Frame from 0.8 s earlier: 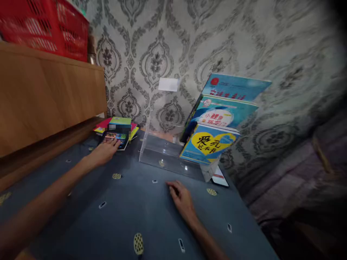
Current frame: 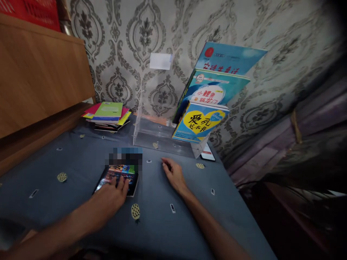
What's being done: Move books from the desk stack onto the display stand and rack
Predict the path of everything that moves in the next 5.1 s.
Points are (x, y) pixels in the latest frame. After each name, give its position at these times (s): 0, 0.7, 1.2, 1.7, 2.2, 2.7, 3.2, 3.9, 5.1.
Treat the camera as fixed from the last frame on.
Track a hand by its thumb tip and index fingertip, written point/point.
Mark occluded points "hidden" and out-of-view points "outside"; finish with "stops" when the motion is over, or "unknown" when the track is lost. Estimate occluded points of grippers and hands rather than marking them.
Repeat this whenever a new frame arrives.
black book with colorful pictures and blue trim: (119, 176) (148, 174) (147, 174) (148, 173) (147, 172) (148, 171) (149, 173) (141, 165) (142, 166)
left hand: (111, 196)/(129, 183) (147, 164)/(151, 159) (144, 158)/(148, 154) (144, 158)/(148, 153) (145, 167)/(154, 165) (155, 200)/(164, 199) (157, 200)/(164, 199) (147, 190)/(155, 189) (150, 191)/(151, 181)
right hand: (164, 164)/(159, 159) (163, 166)/(159, 160) (156, 163)/(154, 155) (161, 162)/(159, 155) (160, 163)/(159, 155) (160, 163)/(159, 155) (160, 165)/(157, 159) (152, 168)/(148, 160) (160, 190)/(152, 182)

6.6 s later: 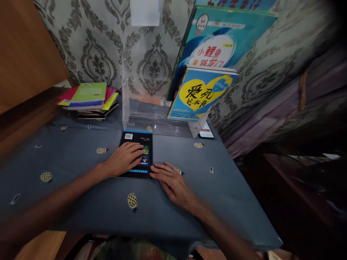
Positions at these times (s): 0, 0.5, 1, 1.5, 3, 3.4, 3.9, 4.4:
black book with colorful pictures and blue trim: (136, 153) (135, 162) (141, 153) (142, 153) (140, 156) stops
left hand: (141, 158)/(146, 153) (144, 170)/(149, 166) (158, 170)/(156, 163) (160, 168)/(158, 161) (124, 149)/(132, 144) (117, 147)/(126, 144) stops
right hand: (161, 180)/(148, 176) (135, 214)/(126, 203) (135, 206)/(128, 199) (175, 154)/(169, 149) (160, 161)/(156, 160) (114, 170)/(106, 167) (133, 153)/(125, 149) (150, 146)/(144, 139)

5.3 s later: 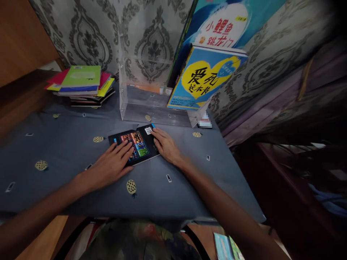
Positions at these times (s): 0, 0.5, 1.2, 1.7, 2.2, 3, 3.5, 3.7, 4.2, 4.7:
black book with colorful pictures and blue trim: (136, 144) (138, 144) (138, 143) (139, 138) (138, 134) (140, 135) (140, 145) (142, 156) (140, 156) (143, 157)
left hand: (134, 167)/(134, 150) (147, 162)/(147, 144) (150, 160)/(150, 147) (148, 154)/(151, 143) (149, 150)/(150, 140) (141, 137)/(140, 134) (132, 145)/(131, 135) (134, 164)/(128, 154) (148, 186)/(150, 178) (148, 184)/(150, 179)
right hand: (155, 140)/(148, 133) (161, 136)/(152, 131) (167, 161)/(158, 157) (163, 156)/(155, 154) (163, 151)/(155, 150) (163, 150)/(157, 152) (170, 150)/(162, 150) (168, 145)/(160, 144) (163, 146)/(153, 142) (167, 176)/(153, 173)

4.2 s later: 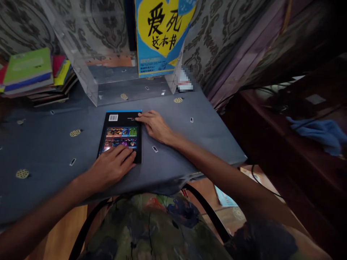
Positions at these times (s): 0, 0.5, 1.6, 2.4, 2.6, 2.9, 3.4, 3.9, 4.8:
black book with colorful pictures and blue trim: (121, 137) (122, 137) (116, 125) (117, 131) (119, 131) (119, 134) (121, 137) (126, 121) (133, 117)
left hand: (134, 161)/(136, 154) (132, 159)/(135, 155) (142, 127)/(138, 128) (137, 122)/(135, 122) (126, 111)/(128, 110) (124, 111)/(121, 107) (125, 111)/(118, 111) (116, 90)/(109, 93) (122, 115)/(124, 108)
right hand: (144, 122)/(134, 121) (152, 148)/(136, 148) (119, 179)/(117, 178) (152, 129)/(142, 127) (151, 130)/(142, 127) (147, 127)/(143, 124) (141, 127)/(144, 103) (143, 115)/(144, 117) (156, 114)/(148, 111)

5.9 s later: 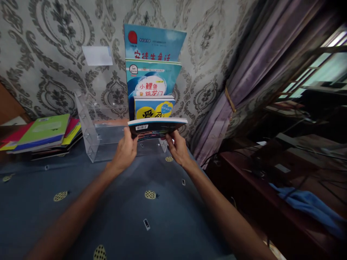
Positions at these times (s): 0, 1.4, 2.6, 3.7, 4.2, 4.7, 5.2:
black book with colorful pictures and blue trim: (156, 130) (152, 135) (151, 134) (151, 136) (152, 135) (151, 136) (154, 139)
left hand: (137, 138)/(134, 131) (137, 139)/(135, 139) (137, 138)/(143, 125) (139, 139)/(143, 125) (139, 139)/(145, 125) (134, 137)/(134, 122) (89, 151)/(90, 140)
right hand: (166, 134)/(163, 132) (167, 134)/(166, 126) (162, 140)/(162, 125) (165, 140)/(164, 127) (166, 141)/(164, 129) (168, 142)/(165, 131) (165, 147)/(163, 137)

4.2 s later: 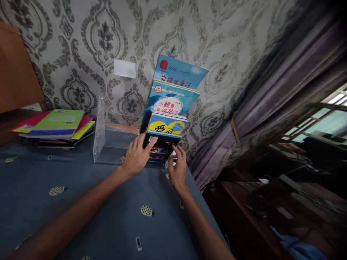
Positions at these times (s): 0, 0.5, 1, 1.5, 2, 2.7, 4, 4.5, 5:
left hand: (146, 150)/(155, 138) (143, 146)/(148, 133) (97, 150)/(101, 139) (132, 153)/(132, 152) (142, 146)/(139, 148) (143, 147)/(140, 151) (140, 150)/(138, 153) (73, 125)/(69, 121) unknown
right hand: (172, 157)/(172, 145) (174, 159)/(172, 147) (170, 163)/(170, 153) (167, 158)/(169, 148) (170, 156)/(170, 148) (171, 157)/(169, 149) (172, 158)/(169, 150) (164, 175)/(158, 172) (154, 183)/(148, 182)

